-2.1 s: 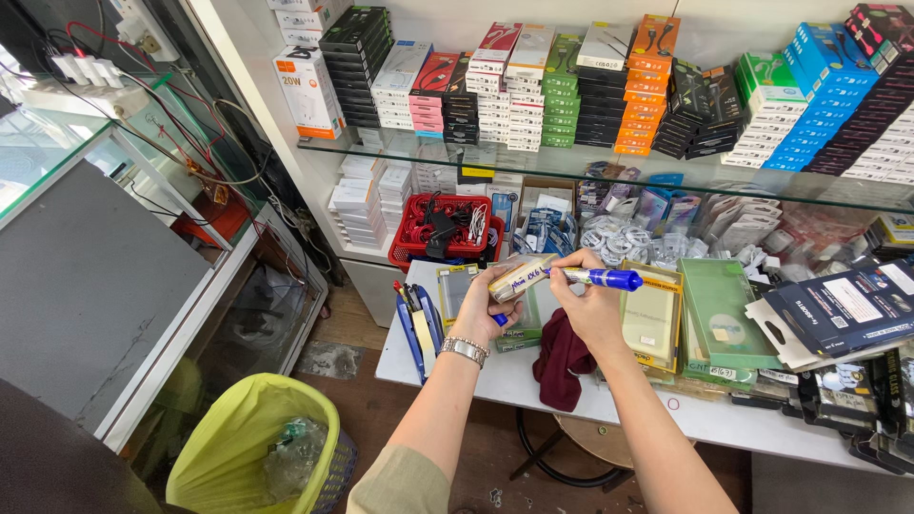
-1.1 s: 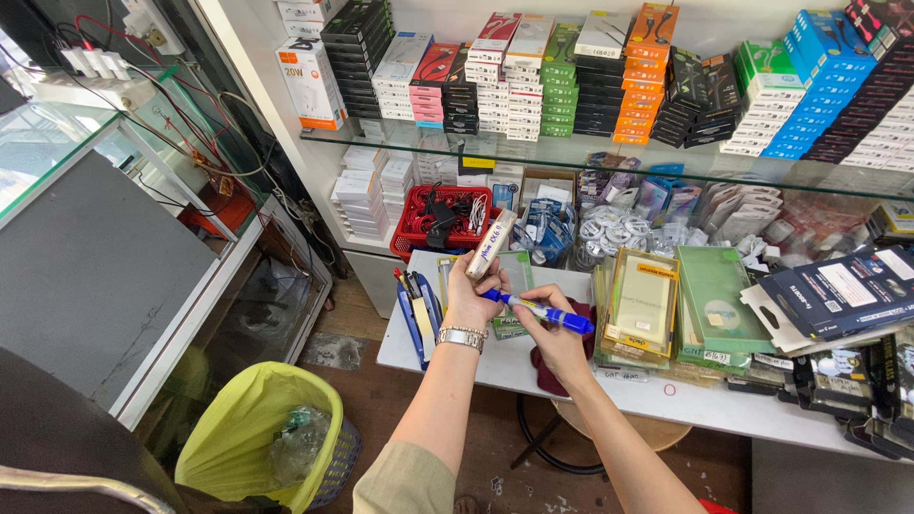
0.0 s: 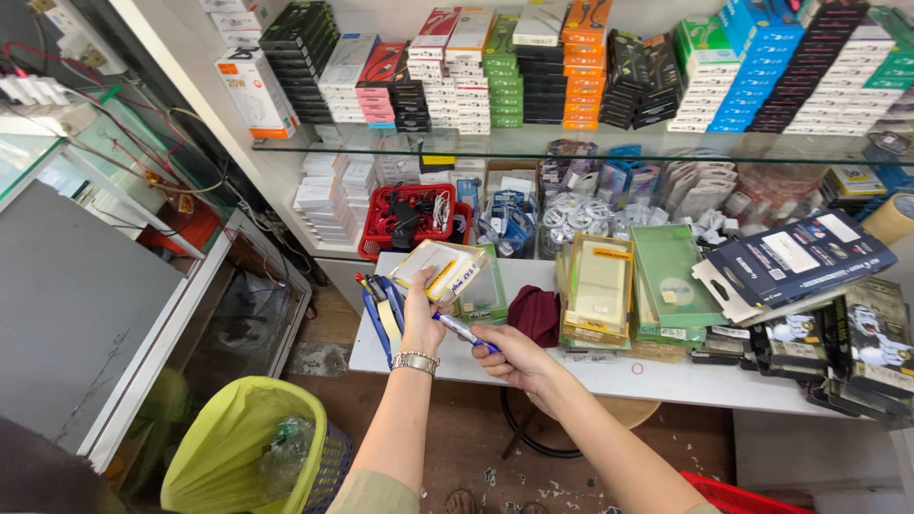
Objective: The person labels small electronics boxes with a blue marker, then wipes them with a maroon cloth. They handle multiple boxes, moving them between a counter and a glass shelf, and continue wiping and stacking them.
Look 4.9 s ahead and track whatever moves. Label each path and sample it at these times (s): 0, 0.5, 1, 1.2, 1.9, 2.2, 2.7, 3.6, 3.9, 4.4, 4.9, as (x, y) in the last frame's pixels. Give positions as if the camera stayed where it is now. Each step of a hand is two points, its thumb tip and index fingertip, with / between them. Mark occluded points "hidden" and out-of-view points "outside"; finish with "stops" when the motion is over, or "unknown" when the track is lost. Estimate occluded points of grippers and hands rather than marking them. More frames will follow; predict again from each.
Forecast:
blue marker: (466, 333) (482, 306) (449, 333) (472, 346) stops
small blue marker cap: (438, 317) (467, 291) (429, 324) stops
clear yellow-edged box with handwritten label: (437, 271) (417, 262) (406, 257) (414, 258) (455, 266) (448, 271) (427, 273) (432, 283) (440, 312) (442, 329) (480, 319)
stack of clear yellow-edged boxes: (411, 276) (411, 276) (411, 276) (411, 276) (411, 276) (411, 276) (411, 276) (411, 276) (411, 276) (433, 293) (491, 294)
stack of clear green-edged boxes: (481, 287) (481, 287) (481, 287) (481, 287) (481, 287) (481, 287) (474, 275) (479, 260) (441, 252) (432, 271) (480, 261)
left hand: (426, 269)/(434, 271) (399, 257)/(414, 259) (389, 251)/(404, 257) (400, 252)/(411, 258) (418, 252)/(442, 269) (407, 276)/(417, 281) (424, 269)/(414, 274) (420, 272)/(406, 281) (406, 263)/(408, 276) (420, 276)/(430, 283) (457, 262)/(446, 277)
right hand: (475, 329)/(473, 336) (499, 323)/(498, 313) (475, 346)/(474, 329) (476, 293)/(479, 307) (471, 249)/(468, 259) (458, 273)/(469, 264) (459, 271)/(476, 262) (487, 261)/(493, 258) (449, 254)/(453, 251) (440, 284)/(443, 283) (487, 274)/(485, 274)

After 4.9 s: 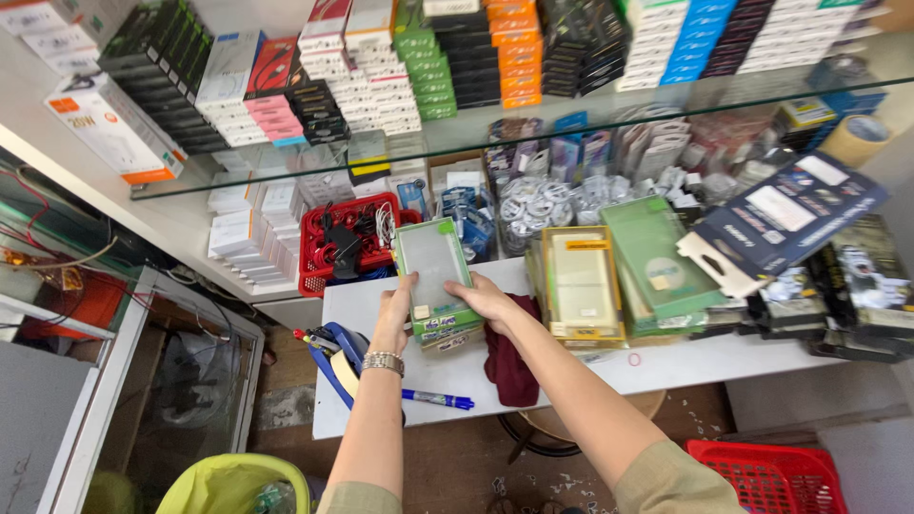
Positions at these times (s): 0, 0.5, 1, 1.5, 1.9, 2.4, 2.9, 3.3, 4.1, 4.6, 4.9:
clear yellow-edged box with handwritten label: (450, 336) (456, 393) (452, 446) outside outside outside outside hidden hidden hidden hidden
stack of clear yellow-edged boxes: (454, 343) (502, 512) outside outside outside hidden hidden hidden hidden hidden hidden
stack of clear green-edged boxes: (436, 276) (433, 361) (429, 421) outside outside outside hidden hidden hidden hidden hidden
left hand: (411, 278)/(403, 295) (403, 327)/(417, 325) (404, 369)/(417, 362) (446, 423)/(460, 417) outside/(560, 506) outside outside outside unknown
right hand: (447, 286)/(445, 284) (490, 358)/(483, 351) (475, 405)/(470, 386) (525, 338)/(511, 323) (609, 425)/(580, 431) outside outside unknown

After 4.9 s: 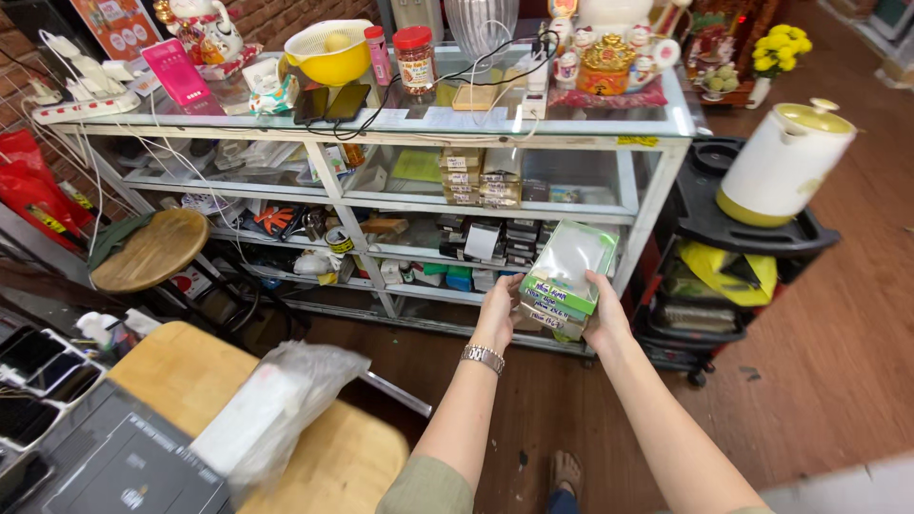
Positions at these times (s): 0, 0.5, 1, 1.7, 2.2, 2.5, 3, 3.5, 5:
clear yellow-edged box with handwritten label: (551, 314) (542, 221) (507, 187) (492, 187) (502, 185) (502, 185) (502, 185) (502, 185) hidden
stack of clear yellow-edged boxes: (547, 323) (539, 229) (504, 198) (492, 198) (502, 195) (502, 195) (502, 195) (502, 195) hidden
stack of clear green-edged boxes: (571, 267) (559, 192) (512, 172) (493, 181) (501, 177) stops
left hand: (509, 277)/(525, 275) (512, 220)/(519, 209) (480, 194)/(480, 183) (435, 185)/(424, 182) (443, 196)/(435, 194) (476, 215)/(482, 213) (488, 235)/(488, 237) (476, 294)/(478, 296) outside
right hand: (590, 272)/(576, 275) (575, 195)/(569, 197) (532, 162)/(524, 165) (514, 170)/(514, 171) (539, 179)/(536, 182) (530, 201)/(526, 203) (502, 241)/(497, 239) (490, 290)/(484, 288) outside

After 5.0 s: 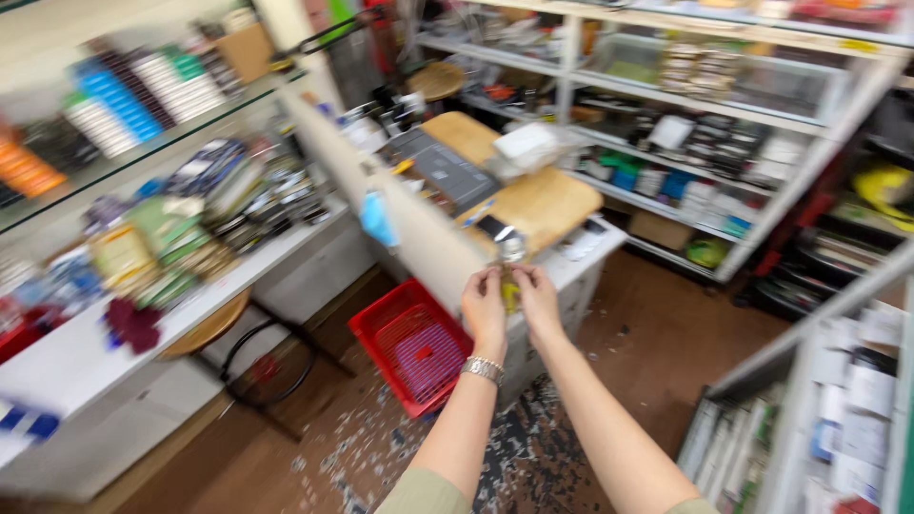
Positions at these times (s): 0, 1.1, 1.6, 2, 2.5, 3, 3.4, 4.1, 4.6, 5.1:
blue marker: hidden (104, 343) (104, 343) (104, 343) (104, 343) (64, 340) (28, 288) (142, 219) (144, 206) (150, 206)
small blue marker cap: hidden (101, 331) (101, 331) (101, 331) (101, 331) (59, 331) (25, 270) (147, 246) (133, 229) (159, 229)
left hand: (493, 270)/(498, 271) (118, 342)/(128, 336) (75, 296)/(81, 294) (82, 300)/(90, 297) (81, 346)/(101, 348) (45, 357)/(68, 358) (14, 294)/(31, 289) (137, 236)/(139, 245) (75, 208)/(80, 209) (139, 221)/(151, 239)
right hand: (518, 271)/(512, 267) (158, 323)/(157, 323) (157, 258)/(156, 268) (128, 251)/(136, 253) (96, 340)/(102, 333) (68, 357)/(63, 346) (32, 290)/(44, 283) (127, 216)/(130, 221) (126, 201)/(128, 212) (139, 209)/(146, 221)

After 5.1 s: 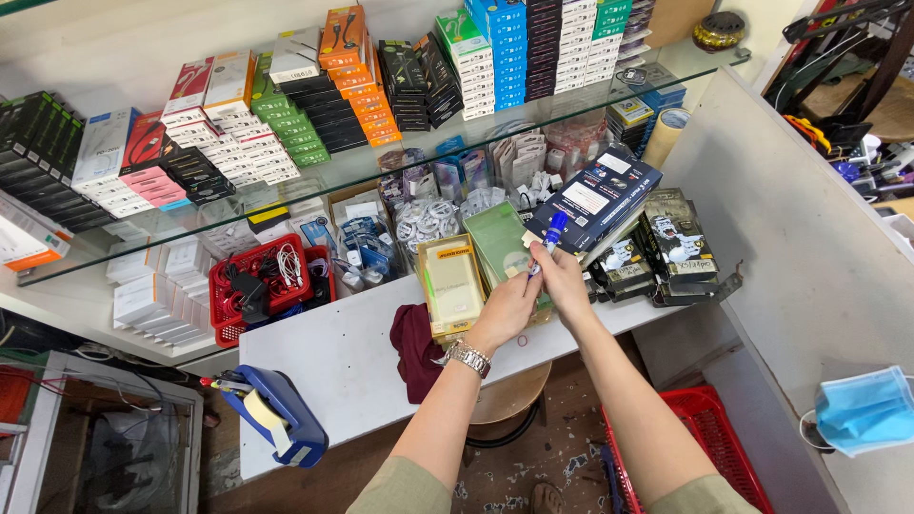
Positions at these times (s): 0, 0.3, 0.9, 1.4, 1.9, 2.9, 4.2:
blue marker: (547, 244) (604, 231) (540, 302) (533, 302) (548, 268) (517, 292) (517, 286)
small blue marker cap: (533, 271) (515, 307) hidden hidden hidden (442, 279) (435, 283)
flat light-green package with round logo: (501, 243) (501, 243) (501, 243) (509, 239) (457, 230) (450, 231) (440, 236)
left hand: (539, 275)/(532, 296) (519, 283)/(518, 311) (505, 276)/(502, 293) (500, 263)/(501, 294) (458, 259)/(463, 256) (456, 260)/(460, 259) (447, 263)/(452, 261)
right hand: (536, 246)/(532, 264) (590, 219)/(579, 235) (541, 301)/(526, 282) (535, 302)/(519, 282) (520, 264)/(513, 256) (480, 294)/(485, 290) (481, 289)/(486, 287)

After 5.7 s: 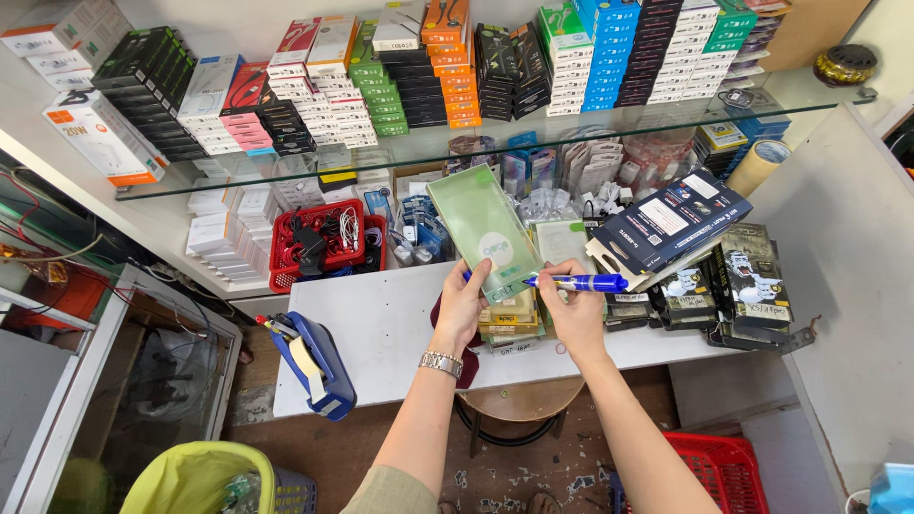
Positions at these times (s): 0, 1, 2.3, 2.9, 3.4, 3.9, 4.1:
blue marker: (578, 283) (574, 284) (582, 276) (603, 260) (522, 264) (450, 263) (429, 259)
small blue marker cap: (467, 276) (464, 275) (462, 276) hidden hidden hidden (379, 278)
flat light-green package with round logo: (484, 233) (481, 233) (482, 235) (455, 238) (403, 280) (387, 315) (385, 320)
left hand: (487, 262)/(490, 256) (484, 262)/(489, 256) (480, 264)/(486, 254) (449, 262)/(458, 261) (404, 292)/(409, 309) (370, 307)/(353, 312) (372, 278)/(376, 264)
right hand: (541, 277)/(543, 278) (537, 281)/(541, 280) (541, 273)/(545, 278) (571, 246)/(572, 241) (503, 258)/(499, 255) (437, 257)/(430, 258) (420, 255)/(413, 256)

